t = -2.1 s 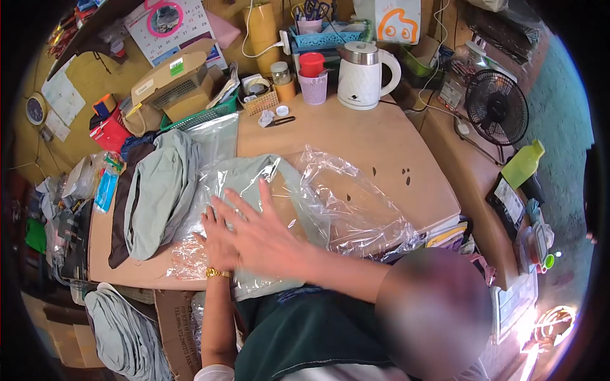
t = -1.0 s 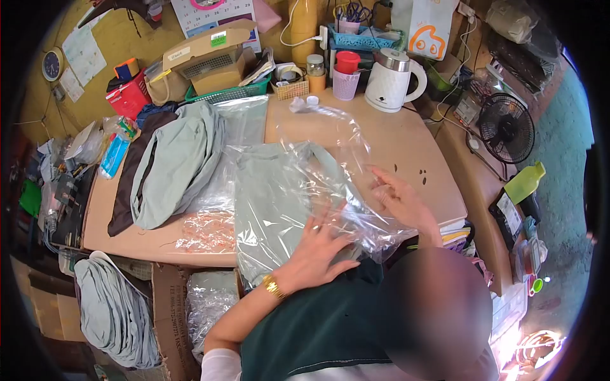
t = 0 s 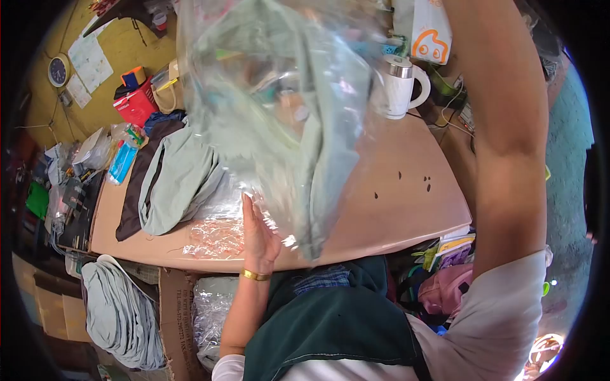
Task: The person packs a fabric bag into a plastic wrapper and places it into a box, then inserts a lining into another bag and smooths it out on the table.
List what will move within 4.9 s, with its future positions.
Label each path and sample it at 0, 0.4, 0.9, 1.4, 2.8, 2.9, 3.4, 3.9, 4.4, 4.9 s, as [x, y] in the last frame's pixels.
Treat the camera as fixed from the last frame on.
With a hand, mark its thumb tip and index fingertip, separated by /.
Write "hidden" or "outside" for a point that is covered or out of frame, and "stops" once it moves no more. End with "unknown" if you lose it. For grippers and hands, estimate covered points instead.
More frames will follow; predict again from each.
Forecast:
pale green fabric bag: [286, 119] [248, 200] [252, 198] [257, 200] [243, 206] [247, 205] [254, 199] [255, 204] stops
clear plastic wrapper: [281, 114] [292, 183] [289, 195] [279, 182] [257, 201] [261, 201] [270, 199] stops
left hand: [245, 197]/[264, 186] [207, 203]/[185, 177] [342, 190]/[344, 145] [208, 151]/[191, 144] [334, 158]/[311, 99] [326, 164]/[305, 103] [319, 197]/[326, 191] [312, 184]/[319, 180] [313, 185]/[316, 182] [308, 190]/[313, 176]
right hand: outside [394, 161]/[397, 166] [359, 175]/[367, 176] [395, 164]/[392, 157] [314, 149]/[314, 144] [314, 151]/[317, 150] [330, 158]/[327, 144] [342, 150]/[306, 147] [342, 149]/[326, 135] [336, 158]/[323, 133]

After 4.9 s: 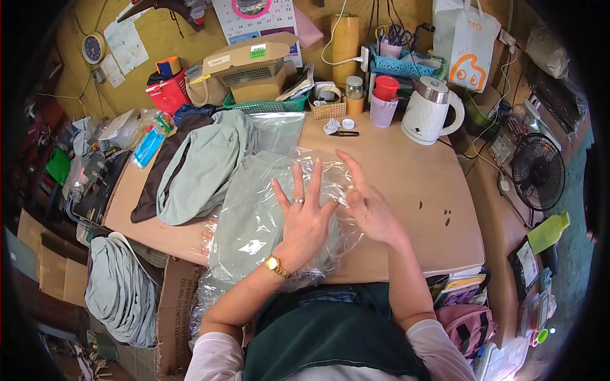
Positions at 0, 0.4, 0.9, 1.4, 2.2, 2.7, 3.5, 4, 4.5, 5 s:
clear plastic wrapper: [281, 219] [279, 219] [284, 217] [272, 218] [269, 222] [268, 223] [269, 222] [269, 221] [271, 222] [283, 225]
left hand: [323, 211]/[331, 198] [336, 207]/[332, 207] [331, 225]/[323, 224] [342, 232]/[321, 193] [323, 217]/[321, 214] [324, 220]/[323, 218] [333, 234]/[334, 226] [327, 236]/[321, 225] [344, 236]/[341, 226] [352, 196]/[349, 186]
right hand: [353, 189]/[346, 156] [347, 195]/[336, 161] [365, 175]/[368, 156] [324, 212]/[321, 216] [346, 218]/[347, 210] [341, 231]/[352, 232] [340, 215]/[339, 214] [343, 226]/[343, 225] [347, 212]/[343, 225] [384, 190]/[372, 187]

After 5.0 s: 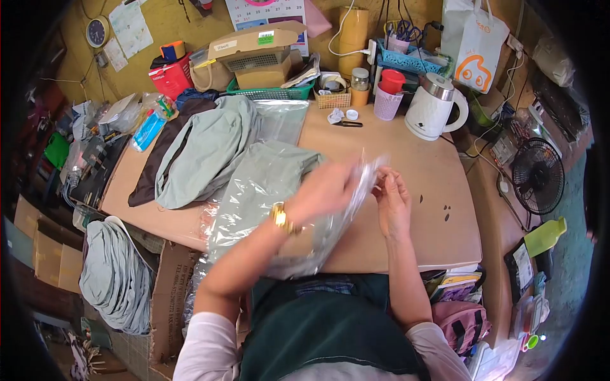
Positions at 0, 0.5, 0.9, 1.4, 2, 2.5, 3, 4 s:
pale green fabric bag: [269, 205] [367, 156] [369, 191] [367, 189] [370, 193] [371, 191] [369, 196] [352, 199]
clear plastic wrapper: [286, 210] [329, 151] [327, 194] [326, 192] [338, 196] [340, 194] [354, 198] [314, 207]
left hand: [357, 182]/[354, 173] [215, 131]/[218, 119] [258, 169]/[265, 189] [240, 175]/[239, 178] [290, 214]/[293, 220] [263, 220]/[264, 218] [334, 203]/[333, 174] [243, 210]/[226, 193]
right hand: [388, 179]/[377, 175] [423, 188]/[422, 164] [364, 118]/[363, 115] [364, 145]/[364, 145] [367, 146]/[366, 145] [365, 146]/[364, 146] [349, 147]/[350, 137] [346, 161]/[354, 137]

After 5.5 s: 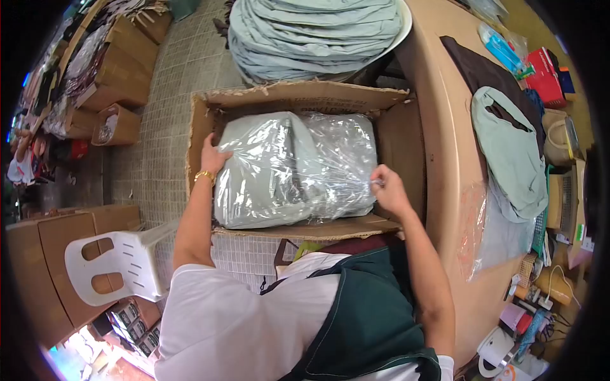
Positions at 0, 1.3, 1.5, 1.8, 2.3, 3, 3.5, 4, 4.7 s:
pale green fabric bag: [269, 170] [305, 157] [384, 200] stops
clear plastic wrapper: [295, 170] [325, 161] [387, 200] stops
pale green bag with brown lining: [507, 148] [507, 148] [507, 148] [510, 148] [507, 203] [456, 284] [450, 301] [447, 299] [446, 309]
black thread snips: [507, 291] [507, 291] [507, 291] [508, 287] [498, 309] [449, 343] [457, 348] [470, 314] [463, 318]
left hand: [230, 155]/[208, 131] [347, 177]/[342, 166] [424, 181]/[416, 174] [504, 192]/[517, 181] [499, 298]/[506, 294] unknown
right hand: [375, 184]/[375, 179] [386, 235]/[383, 225] [502, 269]/[501, 263] [504, 291]/[507, 293] [501, 312]/[498, 310] [449, 347]/[461, 336] [457, 351]/[462, 345] [474, 313]/[475, 313] [465, 319]/[468, 321]

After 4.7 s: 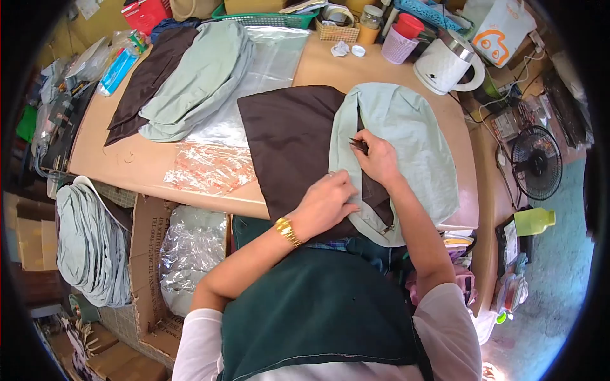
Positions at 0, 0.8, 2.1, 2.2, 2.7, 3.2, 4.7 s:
pale green bag with brown lining: [353, 160] [354, 162] [361, 165] [364, 166] [363, 171] [365, 171] [373, 174]
black thread snips: [358, 145] [301, 114] [308, 93] [322, 93] [338, 121] [352, 123] [308, 118]
left hand: [356, 205]/[354, 195] [171, 157]/[167, 151] [222, 113]/[220, 118] [190, 121]/[189, 128] [265, 111]/[270, 121] [284, 123]/[291, 123] [283, 117]/[289, 129]
right hand: [354, 148]/[359, 141] [297, 120]/[299, 111] [292, 96]/[301, 102] [306, 95]/[315, 102] [315, 113]/[326, 119] [328, 114]/[337, 121] [317, 130]/[329, 126]

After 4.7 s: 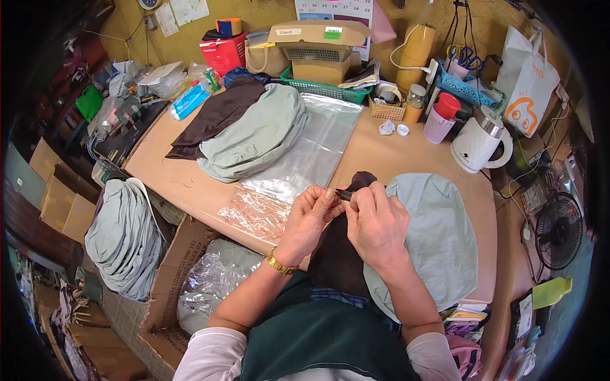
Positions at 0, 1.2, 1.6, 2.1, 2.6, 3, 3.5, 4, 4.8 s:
pale green bag with brown lining: [398, 246] [396, 240] [396, 237] [394, 237] [400, 237] [411, 239] stops
black thread snips: [344, 194] [377, 184] [377, 181] [338, 200] [382, 191] [391, 188] [370, 172] [413, 170] [407, 174]
left hand: [328, 190]/[330, 199] [312, 198]/[308, 206] [314, 197]/[318, 200] [322, 201]/[324, 209] [270, 173]/[282, 178] [343, 223]/[334, 214] [346, 193]/[332, 180] [302, 195]/[302, 211] [349, 205]/[348, 208]
right hand: [350, 204]/[359, 203] [363, 178]/[365, 187] [362, 183]/[369, 176] [347, 208]/[347, 197] [378, 191]/[385, 183] [388, 189]/[396, 183] [360, 171]/[367, 171] [403, 162]/[403, 169] [398, 164]/[402, 173]

